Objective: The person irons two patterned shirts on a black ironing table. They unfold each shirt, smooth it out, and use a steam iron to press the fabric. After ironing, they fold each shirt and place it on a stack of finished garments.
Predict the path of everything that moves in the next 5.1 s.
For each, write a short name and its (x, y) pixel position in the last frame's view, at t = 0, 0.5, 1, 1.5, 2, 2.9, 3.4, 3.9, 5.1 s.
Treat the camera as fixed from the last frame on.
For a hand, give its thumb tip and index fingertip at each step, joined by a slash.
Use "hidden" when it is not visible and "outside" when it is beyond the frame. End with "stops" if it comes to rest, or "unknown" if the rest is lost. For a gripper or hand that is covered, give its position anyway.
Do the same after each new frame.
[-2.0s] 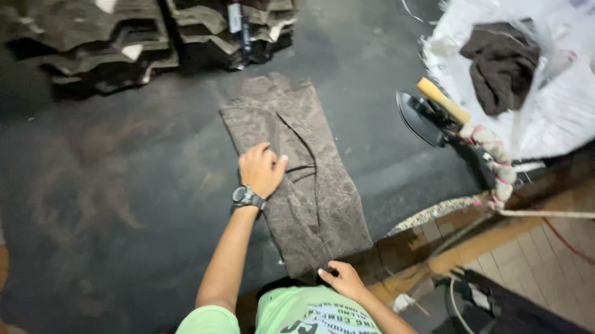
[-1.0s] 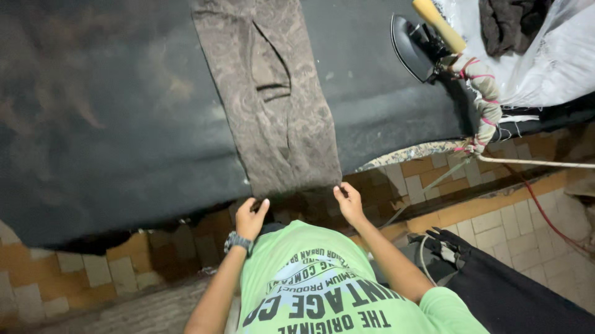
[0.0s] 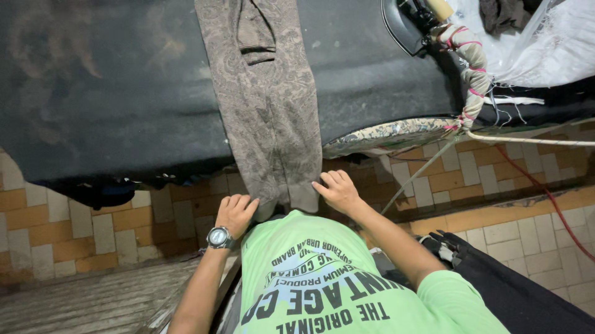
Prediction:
brown paisley zip-neck shirt: (267, 88) (267, 73) (262, 62) (233, 15) (242, 37) (243, 20) (247, 32) (265, 50) (249, 46)
black steam iron with wooden handle: (411, 20) (411, 20) (411, 20) (411, 20) (411, 20) (411, 20) (411, 20) (426, 18) outside
left hand: (248, 211)/(256, 198) (242, 179)/(243, 181) (240, 176)/(236, 176) (193, 110)/(195, 91) (194, 4)/(198, 16) (203, 78)/(206, 84) (210, 93)/(212, 101) (240, 128)/(238, 128) (240, 117)/(242, 118)
right hand: (325, 190)/(314, 181) (320, 164)/(326, 163) (318, 156)/(321, 154) (343, 105)/(340, 86) outside (314, 65)/(315, 69) (319, 76)/(323, 70) (436, 25)/(451, 15) outside

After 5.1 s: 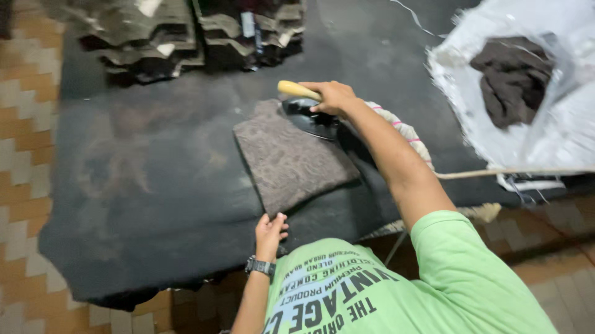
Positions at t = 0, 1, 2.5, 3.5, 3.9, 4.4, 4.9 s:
brown paisley zip-neck shirt: (290, 160) (289, 163) (286, 99) (290, 175) (288, 169) (282, 156) (288, 168)
black steam iron with wooden handle: (311, 113) (270, 169) (381, 143) (381, 143) (381, 143) (381, 143) (375, 142)
left hand: (281, 214)/(282, 214) (270, 221)/(269, 220) (231, 142)/(223, 133) (237, 138)/(235, 145) (234, 127)/(234, 134) (227, 127)/(224, 132) (257, 207)/(253, 214)
right hand: (311, 113)/(299, 83) (289, 163)/(259, 150) (340, 106)/(341, 100) (313, 118)/(321, 123) (312, 106)/(316, 112) (310, 101)/(318, 101) (393, 145)/(397, 130)

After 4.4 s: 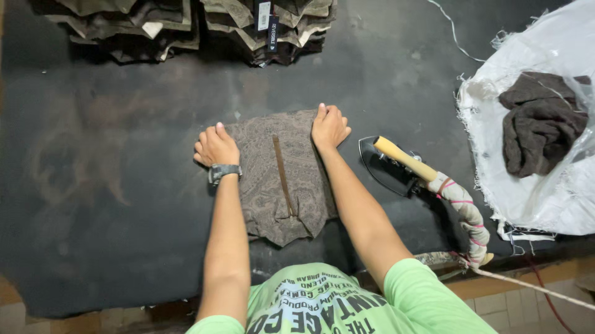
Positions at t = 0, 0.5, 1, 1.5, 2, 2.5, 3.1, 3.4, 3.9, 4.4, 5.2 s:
brown paisley zip-neck shirt: (282, 174) (290, 200) (290, 200) (290, 200) (290, 200) (290, 200) (290, 200) (290, 200) (290, 200) (290, 200) (283, 193)
black steam iron with wooden handle: (393, 165) (386, 165) (294, 143) (244, 181) (289, 153) (305, 204) (393, 184) (400, 179) (376, 173) (283, 237) (421, 170)
left hand: (220, 127)/(215, 130) (249, 229)/(242, 234) (253, 220)/(247, 221) (253, 245)/(244, 251) (238, 248)/(227, 245) (250, 240)/(241, 235) (276, 237)/(269, 229) (292, 232)/(284, 222) (291, 234)/(288, 221) (220, 241)/(204, 229) (240, 228)/(232, 226)
right hand: (320, 108)/(328, 108) (405, 174)/(413, 158) (310, 144)/(292, 113) (269, 182)/(229, 164) (308, 159)/(280, 137) (335, 203)/(305, 181) (399, 189)/(411, 170) (406, 182)/(423, 171) (390, 177)/(403, 168) (295, 248)/(293, 223) (342, 211)/(356, 210)

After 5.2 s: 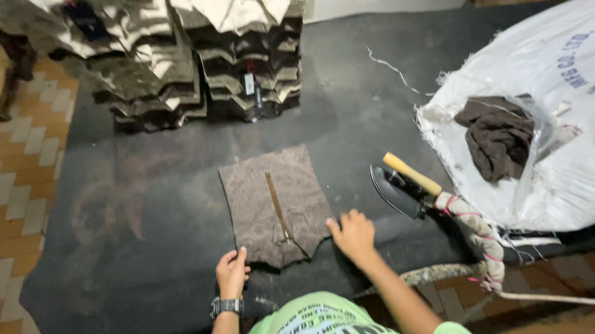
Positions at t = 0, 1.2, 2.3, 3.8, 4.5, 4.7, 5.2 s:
brown paisley zip-neck shirt: (276, 206) outside hidden hidden hidden hidden hidden
brown paisley zip-neck shirt: (497, 135) (497, 135) (497, 135) (222, 227) (281, 209) (288, 215) (291, 231)
left hand: (245, 250)/(240, 252) outside (277, 216)/(268, 204) (171, 178)/(154, 169) (204, 203)/(185, 198) (235, 220)/(234, 221) (299, 188)/(309, 186)

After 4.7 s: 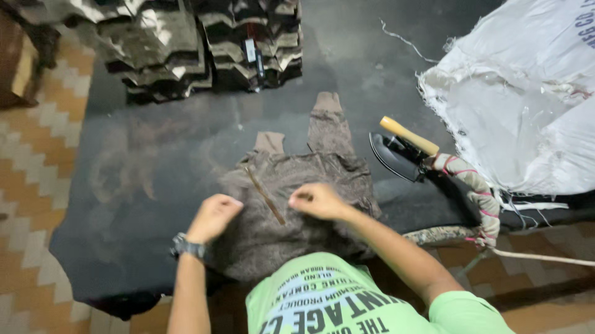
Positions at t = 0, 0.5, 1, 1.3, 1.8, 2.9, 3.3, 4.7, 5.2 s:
brown paisley zip-neck shirt: (288, 204) (288, 220) (275, 218) (310, 266) (221, 125) (249, 158) (250, 158) (289, 162) (289, 165)
left hand: (237, 208)/(236, 209) (298, 178)/(309, 176) (111, 214)/(121, 206) (132, 138)/(127, 132) (112, 109)/(92, 104) (188, 217)/(189, 220) (219, 234)/(219, 243) (244, 231)/(233, 231) (236, 235)/(235, 236)
right hand: (296, 198)/(296, 192) (284, 317)/(264, 297) (468, 181)/(493, 172) (565, 209)/(539, 192) (335, 59)/(336, 60) (378, 103)/(371, 111) (304, 175)/(321, 164) (388, 207)/(391, 205) (379, 207)/(378, 210)

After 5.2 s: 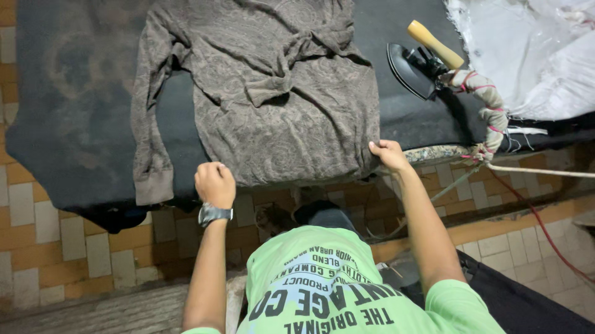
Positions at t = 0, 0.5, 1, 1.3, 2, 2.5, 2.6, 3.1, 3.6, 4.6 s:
brown paisley zip-neck shirt: (277, 88) (276, 95) (274, 100) (279, 90) (252, 102) (243, 101) (236, 104) (254, 112) (259, 115) (263, 118)
left hand: (218, 167)/(216, 167) (209, 184)/(207, 183) (192, 192)/(197, 195) (212, 194)/(201, 194) (170, 115)/(159, 120) (148, 118)/(144, 124) (133, 110)/(133, 112) (167, 157)/(156, 159) (169, 189)/(166, 192) (165, 207)/(167, 208)
right hand: (371, 142)/(368, 145) (383, 145)/(379, 148) (396, 145)/(401, 154) (389, 155)/(400, 159) (283, 83)/(279, 74) (345, 80)/(350, 80) (345, 96)/(351, 94) (365, 142)/(374, 141) (372, 150)/(369, 152) (377, 169)/(373, 168)

